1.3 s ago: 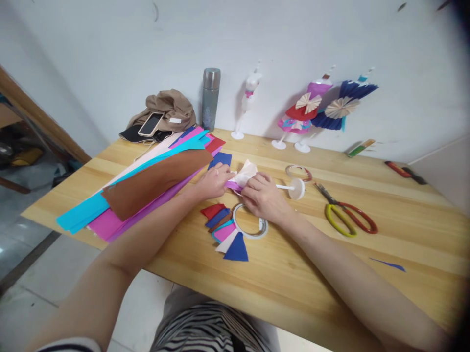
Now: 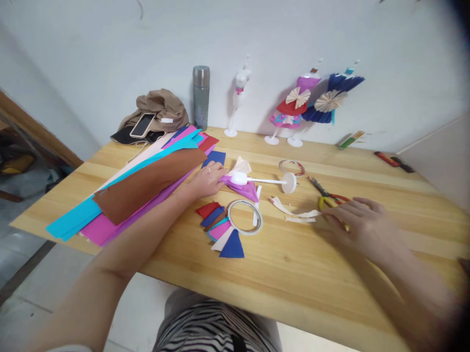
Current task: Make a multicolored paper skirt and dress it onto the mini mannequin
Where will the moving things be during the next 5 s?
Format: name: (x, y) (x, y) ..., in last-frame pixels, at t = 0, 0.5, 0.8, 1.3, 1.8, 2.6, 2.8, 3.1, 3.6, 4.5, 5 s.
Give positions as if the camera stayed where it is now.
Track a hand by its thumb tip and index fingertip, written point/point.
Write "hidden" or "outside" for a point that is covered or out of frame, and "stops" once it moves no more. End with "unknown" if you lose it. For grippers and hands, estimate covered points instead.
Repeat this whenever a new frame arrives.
white mini mannequin draped in purple and cream paper: (240, 179) (241, 179) (241, 179) (238, 173) (239, 173) (238, 173) (239, 173) (239, 173) (245, 159) (291, 120) (249, 106)
left hand: (224, 180)/(229, 175) (225, 180)/(229, 174) (225, 181)/(230, 174) (225, 180)/(230, 172) (223, 179)/(231, 166) (224, 180)/(227, 159) (223, 179)/(228, 159) (223, 176)/(226, 155) (204, 154)/(207, 149) (295, 117)/(288, 135) (259, 104)/(257, 122)
right hand: (324, 215)/(321, 218) (311, 201)/(315, 206) (311, 194)/(297, 192) (235, 184)/(231, 185) (227, 180)/(226, 181) (225, 185)/(226, 183) (226, 182)/(226, 182) (227, 180)/(227, 182) (236, 150)/(242, 151) (290, 111)/(301, 112) (256, 113)/(249, 111)

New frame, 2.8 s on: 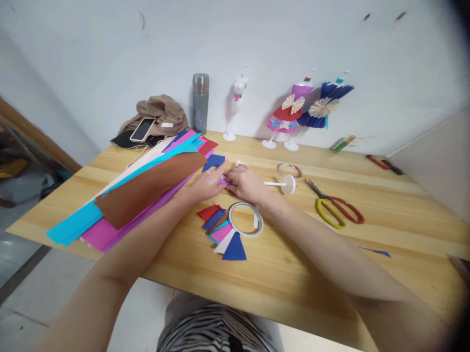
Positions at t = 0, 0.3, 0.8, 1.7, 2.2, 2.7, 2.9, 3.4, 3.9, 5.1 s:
white mini mannequin draped in purple and cream paper: (239, 176) (239, 176) (245, 162) (290, 126) (251, 113) (247, 129) (254, 141) (274, 153) (273, 155) (309, 173)
left hand: (223, 183)/(228, 162) (224, 179)/(227, 159) (205, 158)/(208, 153) (294, 123)/(287, 140) (260, 111)/(258, 128) (245, 109)/(241, 126) (251, 117)/(254, 130) (280, 128)/(277, 147) (275, 133)/(279, 147) (305, 163)/(296, 179)
right hand: (226, 185)/(226, 185) (227, 184)/(227, 185) (237, 154)/(242, 154) (289, 117)/(299, 119) (257, 119)/(251, 117) (258, 127)/(250, 116) (299, 101)/(294, 97) (298, 96)/(291, 100) (295, 97)/(285, 105) (360, 127)/(341, 150)

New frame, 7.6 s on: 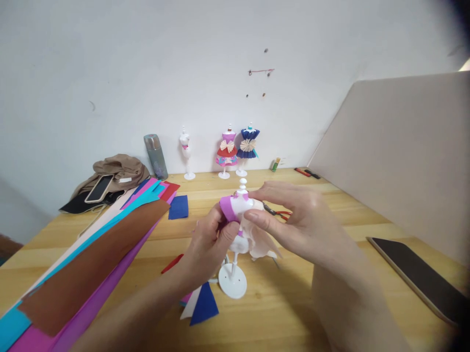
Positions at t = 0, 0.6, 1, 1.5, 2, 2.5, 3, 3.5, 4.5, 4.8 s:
white mini mannequin draped in purple and cream paper: (239, 227) (239, 229) (238, 227) (212, 204) (206, 202) (217, 201) (223, 207) (213, 209) (136, 172) (153, 174)
white tape roll: (214, 267) (214, 267) (214, 267) (214, 267) (214, 267) (214, 267) (214, 267) (214, 267) (214, 263) (217, 257)
multicolored paper skirt: (195, 296) (195, 296) (195, 296) (195, 296) (195, 296) (195, 296) (195, 296) (195, 296) (195, 296) (197, 285)
left hand: (239, 220)/(243, 206) (234, 219)/(250, 207) (242, 222)/(246, 210) (214, 193)/(212, 186) (209, 192)/(209, 182) (214, 203)/(215, 193) (218, 209)/(220, 204) (214, 205)/(215, 198) (132, 164)/(132, 159) (152, 169)/(152, 166)
right hand: (243, 207)/(247, 216) (242, 206)/(258, 223) (239, 208)/(255, 223) (254, 192)/(248, 183) (217, 200)/(215, 195) (228, 200)/(229, 205) (240, 201)/(235, 195) (248, 194)/(240, 190) (205, 249)/(197, 256) (207, 247)/(201, 257)

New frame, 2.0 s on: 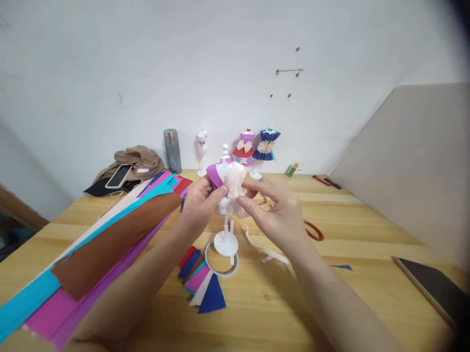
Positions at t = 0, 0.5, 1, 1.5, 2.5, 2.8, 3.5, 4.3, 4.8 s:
white mini mannequin draped in purple and cream paper: (227, 196) (239, 196) (245, 202) (234, 204) (163, 160) (177, 164) (183, 167) (192, 184) (193, 186)
white tape roll: (222, 257) (222, 257) (222, 257) (222, 257) (223, 258) (227, 253) (254, 289) (254, 283) (252, 284)
multicolored paper skirt: (200, 279) (200, 279) (200, 279) (200, 279) (200, 279) (207, 276) (230, 314) (237, 315) (235, 316)
left hand: (232, 187)/(230, 177) (235, 198)/(236, 188) (239, 204)/(240, 200) (236, 199)/(235, 194) (162, 152)/(162, 147) (176, 159)/(177, 156) (183, 164)/(186, 156) (195, 173)/(194, 173) (193, 172)/(194, 171)
right hand: (238, 195)/(237, 190) (252, 196)/(253, 201) (267, 197)/(262, 190) (275, 191)/(268, 186) (216, 243)/(207, 249) (218, 242)/(212, 250) (229, 262)/(242, 265) (240, 269)/(246, 288) (244, 289)/(247, 300)

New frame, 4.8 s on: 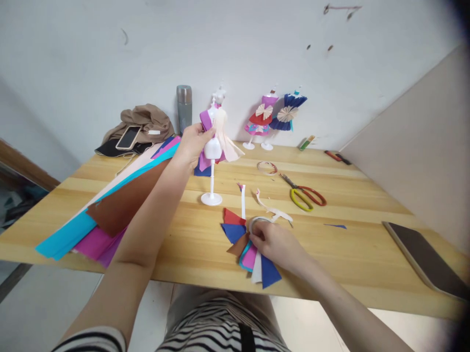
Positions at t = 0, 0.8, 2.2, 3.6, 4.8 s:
white mini mannequin draped in purple and cream paper: (214, 145) (210, 142) (233, 134) (240, 135) (230, 142)
white tape roll: (261, 233) (290, 180) (273, 121) (271, 137) (271, 163)
multicolored paper skirt: (248, 253) (276, 207) (250, 157) (253, 160) (267, 194)
left hand: (215, 129)/(217, 128) (213, 128)/(215, 126) (238, 131)/(238, 126) (245, 133)/(246, 124) (232, 138)/(233, 135)
right hand: (255, 236)/(257, 244) (274, 179)/(279, 189) (257, 133)/(262, 143) (257, 137)/(260, 144) (264, 177)/(268, 181)

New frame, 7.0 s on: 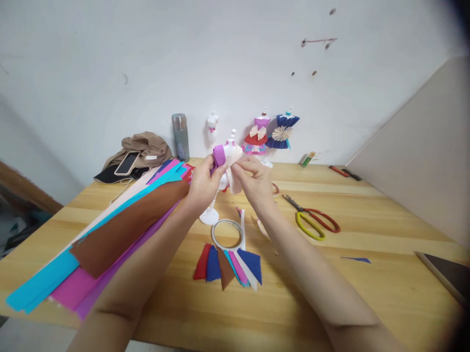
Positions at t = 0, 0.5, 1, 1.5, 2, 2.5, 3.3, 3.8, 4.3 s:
left hand: (226, 165)/(227, 159) (226, 166)/(227, 161) (232, 168)/(231, 161) (229, 168)/(234, 162) (224, 167)/(229, 166) (227, 171)/(234, 165) (229, 172)/(234, 164) (229, 172)/(231, 170) (228, 174)/(237, 173)
right hand: (232, 165)/(225, 168) (232, 166)/(224, 167) (234, 166)/(227, 169) (235, 166)/(228, 170) (233, 167)/(232, 181) (233, 166)/(232, 178) (232, 167)/(229, 175) (232, 169)/(232, 182) (234, 166)/(230, 176)

